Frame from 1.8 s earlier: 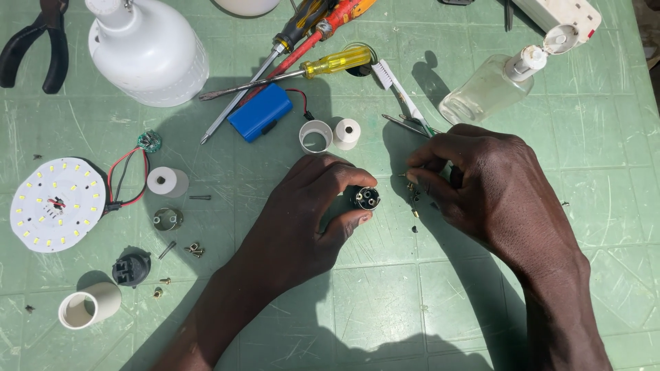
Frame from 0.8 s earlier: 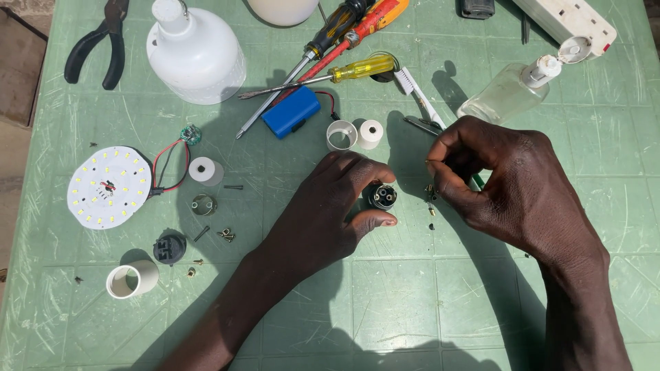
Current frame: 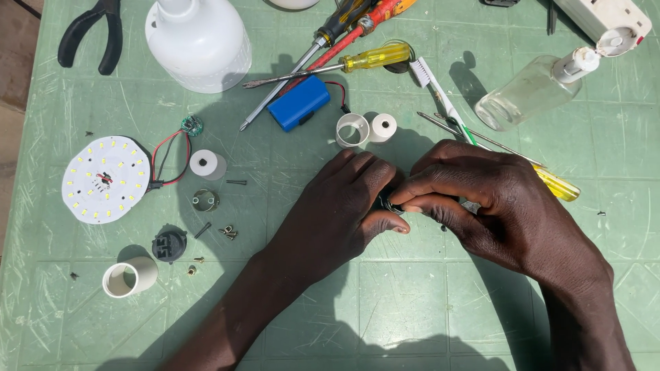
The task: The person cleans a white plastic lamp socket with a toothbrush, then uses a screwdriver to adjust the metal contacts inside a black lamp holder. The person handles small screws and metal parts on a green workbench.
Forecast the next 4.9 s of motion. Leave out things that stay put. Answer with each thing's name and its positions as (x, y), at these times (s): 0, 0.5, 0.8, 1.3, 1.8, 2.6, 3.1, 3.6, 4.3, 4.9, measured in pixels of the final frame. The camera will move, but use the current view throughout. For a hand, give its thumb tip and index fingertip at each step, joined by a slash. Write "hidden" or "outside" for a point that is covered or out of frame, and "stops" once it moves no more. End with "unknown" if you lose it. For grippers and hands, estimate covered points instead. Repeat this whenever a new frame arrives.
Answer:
yellow-handled screwdriver: (538, 171) (538, 171) (538, 171) (538, 171) (515, 193) (513, 268) (505, 261) (504, 259) (503, 260) (516, 264)
small brass screw: (428, 170) (444, 155) (409, 182) (383, 209) (385, 208) (389, 207) (396, 201) stops
left hand: (413, 228)/(389, 197) (384, 192)/(405, 164) (393, 184)/(402, 175) (376, 195)/(376, 198) (378, 192)/(380, 188) (380, 195)/(389, 199) (373, 193)/(392, 196) (373, 193)/(392, 198) (373, 193)/(391, 199) (361, 198)/(393, 202)
right hand: (415, 200)/(389, 203) (446, 162)/(458, 131) (414, 186)/(435, 176) (505, 141)/(503, 144) (538, 216)/(547, 188) (555, 304)/(555, 268) (541, 296)/(542, 262) (538, 294)/(542, 264) (535, 291)/(541, 263) (553, 298)/(568, 274)

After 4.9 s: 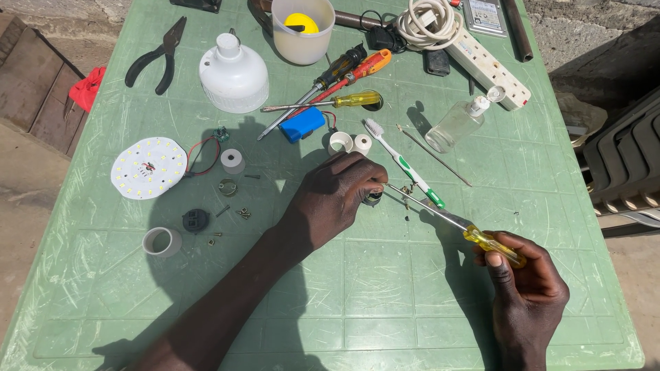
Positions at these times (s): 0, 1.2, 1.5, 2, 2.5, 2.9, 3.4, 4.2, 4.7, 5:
black lamp holder with metal collar: (372, 197) (375, 206) (368, 194) (356, 171) (364, 188) (371, 191) (367, 184) (385, 199) (374, 180) (371, 184)
yellow-handled screwdriver: (465, 231) (479, 231) (479, 232) (480, 237) (481, 244) (483, 235) (433, 232) (453, 249) stops
small brass screw: (385, 183) hidden hidden (386, 204) (386, 204) (386, 204) hidden hidden (390, 175) hidden
left hand: (358, 183)/(381, 182) (356, 208)/(376, 203) (381, 208)/(386, 191) (371, 179)/(373, 169) (375, 196)/(376, 187) (384, 213)/(379, 201) (391, 187)/(389, 189) (393, 177)/(392, 192) (371, 153)/(384, 170) (364, 155)/(385, 173)
right hand: (491, 254)/(499, 238) (508, 255)/(509, 242) (508, 255)/(510, 242) (522, 253)/(524, 247) (528, 250)/(517, 249) (522, 247)/(520, 242) (439, 258)/(456, 250) (393, 188)/(392, 175) (402, 179)/(407, 171) (406, 178)/(414, 160)

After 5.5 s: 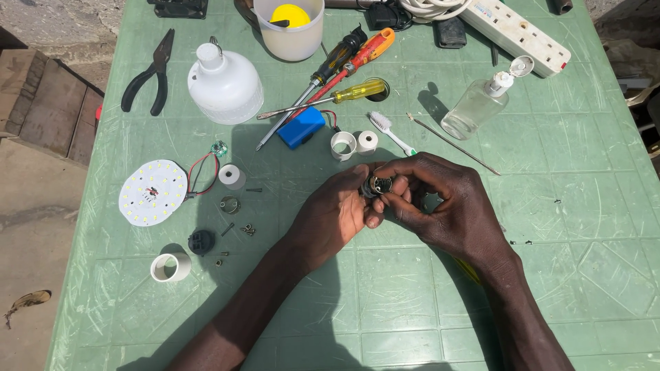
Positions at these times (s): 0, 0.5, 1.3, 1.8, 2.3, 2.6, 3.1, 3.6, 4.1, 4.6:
small brass screw: hidden hidden hidden hidden hidden (419, 185) (407, 182) (389, 195) hidden hidden
left hand: (369, 164)/(398, 166) (375, 180)/(396, 166) (373, 179)/(387, 158) (377, 186)/(386, 160) (376, 185)/(387, 162) (384, 191)/(391, 172) (382, 190)/(386, 170) (382, 191)/(386, 170) (383, 191)/(389, 173) (383, 189)/(391, 173)
right hand: (382, 197)/(374, 171) (391, 200)/(381, 176) (385, 199)/(384, 170) (388, 197)/(387, 166) (385, 195)/(386, 164) (420, 178)/(428, 176) (410, 184)/(412, 177) (393, 194)/(395, 189) (396, 195)/(389, 191) (399, 193)/(389, 189)

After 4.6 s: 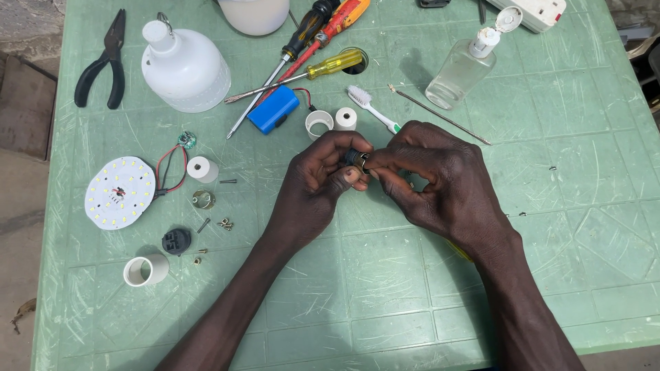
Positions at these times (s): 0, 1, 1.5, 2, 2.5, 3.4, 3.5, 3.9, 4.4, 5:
black lamp holder with metal collar: (358, 161) (358, 157) (358, 160) (363, 164) (365, 167) (367, 170) (367, 170) (368, 176) (374, 179) (370, 186)
left hand: (361, 168)/(369, 149) (361, 165)/(365, 143) (361, 169)/(367, 149) (366, 174)/(373, 154) (366, 171)/(379, 156) (372, 176)/(380, 160) (371, 176)/(379, 160) (369, 179)/(380, 167) (367, 173)/(384, 171) (375, 195)/(382, 173)
right hand: (378, 171)/(367, 168) (384, 175)/(362, 165) (381, 179)/(363, 168) (373, 181)/(366, 181) (377, 180)/(377, 182) (375, 188)/(377, 187) (376, 188)/(378, 189) (371, 194)/(374, 185) (377, 195)/(374, 177) (403, 185)/(367, 175)

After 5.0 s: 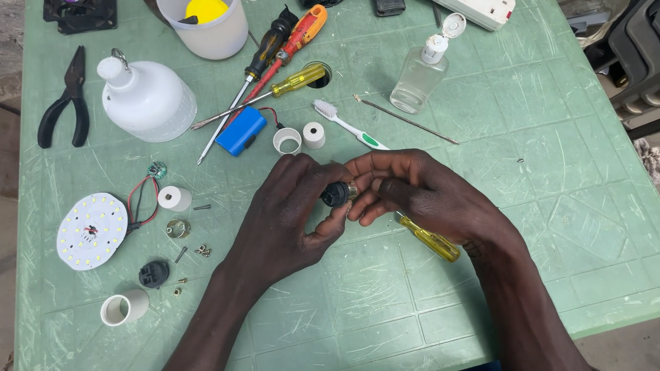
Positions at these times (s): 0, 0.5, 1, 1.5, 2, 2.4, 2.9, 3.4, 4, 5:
black lamp holder with metal collar: (338, 194) (323, 170) (337, 199) (337, 209) (336, 209) (336, 208) (336, 208) (337, 207) (316, 184) (318, 186)
left hand: (343, 202)/(346, 181) (317, 175)/(334, 161) (333, 211)/(359, 183) (317, 216)/(342, 198) (314, 218)/(348, 197) (313, 220)/(345, 196) (312, 219)/(344, 197) (314, 217)/(349, 193) (307, 197)/(329, 175) (308, 200)/(332, 176)
right hand: (371, 190)/(336, 183) (364, 170)/(350, 155) (337, 213)/(323, 185) (341, 226)/(333, 197) (338, 226)/(330, 199) (338, 223)/(329, 199) (339, 224)/(330, 200) (338, 226)/(330, 198) (385, 152)/(383, 134) (402, 140)/(391, 131)

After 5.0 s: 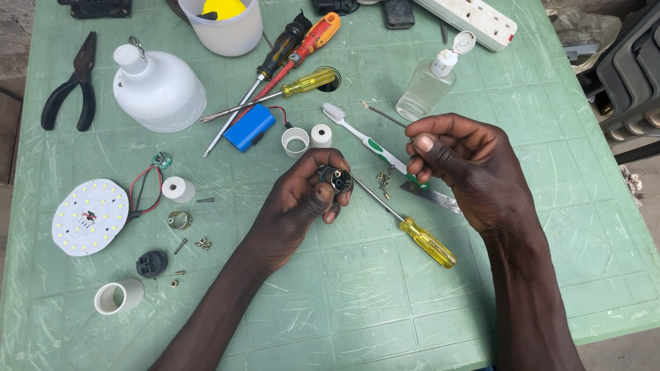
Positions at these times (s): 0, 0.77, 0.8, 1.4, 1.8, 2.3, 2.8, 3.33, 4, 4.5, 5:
black lamp holder with metal collar: (336, 179) (338, 183) (338, 182) (338, 183) (339, 183) (339, 182) (335, 183) (339, 186) (342, 188) stops
left hand: (329, 191)/(348, 172) (330, 192)/(347, 173) (329, 193)/(348, 173) (330, 193)/(347, 176) (331, 193)/(350, 175) (333, 192)/(351, 175) (327, 194)/(346, 175) (330, 197)/(351, 180) (337, 200)/(354, 183) (345, 203)/(354, 182) (344, 199)/(352, 179)
right hand: (416, 142)/(406, 133) (414, 131)/(414, 149) (413, 132)/(412, 148) (386, 167)/(382, 161) (405, 164)/(392, 158) (405, 156)/(401, 154) (413, 155)/(395, 148) (350, 203)/(349, 193) (352, 200)/(350, 191) (355, 212)/(353, 200) (363, 196)/(355, 193)

